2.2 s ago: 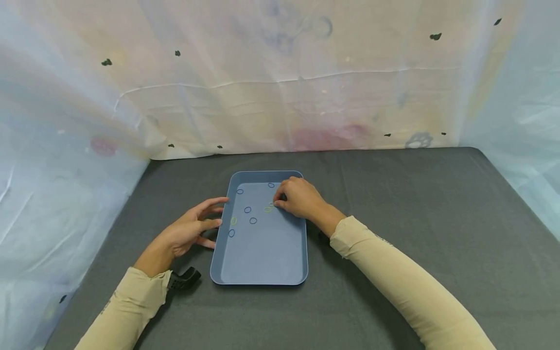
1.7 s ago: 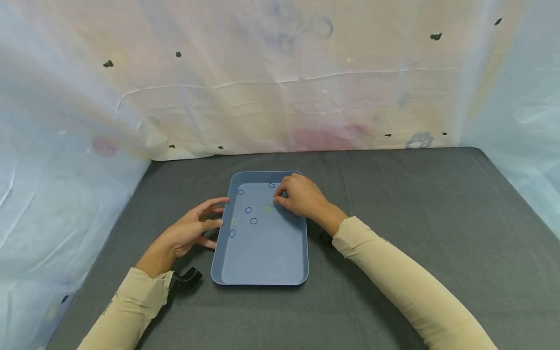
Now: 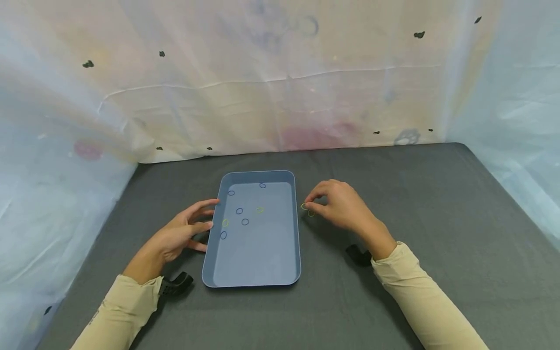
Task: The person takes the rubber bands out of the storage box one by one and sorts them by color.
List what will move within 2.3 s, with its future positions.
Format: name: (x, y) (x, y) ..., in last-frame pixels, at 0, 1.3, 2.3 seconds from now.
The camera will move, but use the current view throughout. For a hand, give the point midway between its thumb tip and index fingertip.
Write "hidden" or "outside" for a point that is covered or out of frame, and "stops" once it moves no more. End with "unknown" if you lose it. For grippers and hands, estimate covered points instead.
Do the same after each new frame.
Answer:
yellow rubber band: (304, 206) (315, 205) (322, 210)
right hand: (302, 209) (313, 207) (318, 211)

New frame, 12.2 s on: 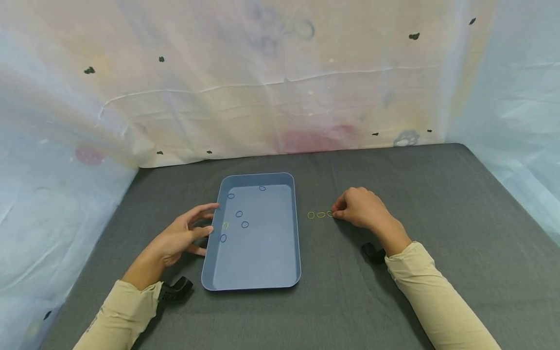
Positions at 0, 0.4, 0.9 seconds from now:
right hand: (331, 215) (328, 213) (301, 207)

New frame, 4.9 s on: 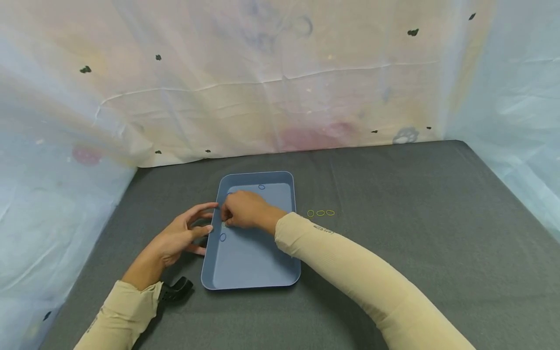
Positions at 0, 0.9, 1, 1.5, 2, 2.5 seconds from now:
yellow rubber band: (225, 224) (224, 223) (224, 222) (227, 219) (242, 217) (265, 215)
right hand: (220, 224) (220, 220) (221, 220) (224, 219) (240, 217) (265, 215)

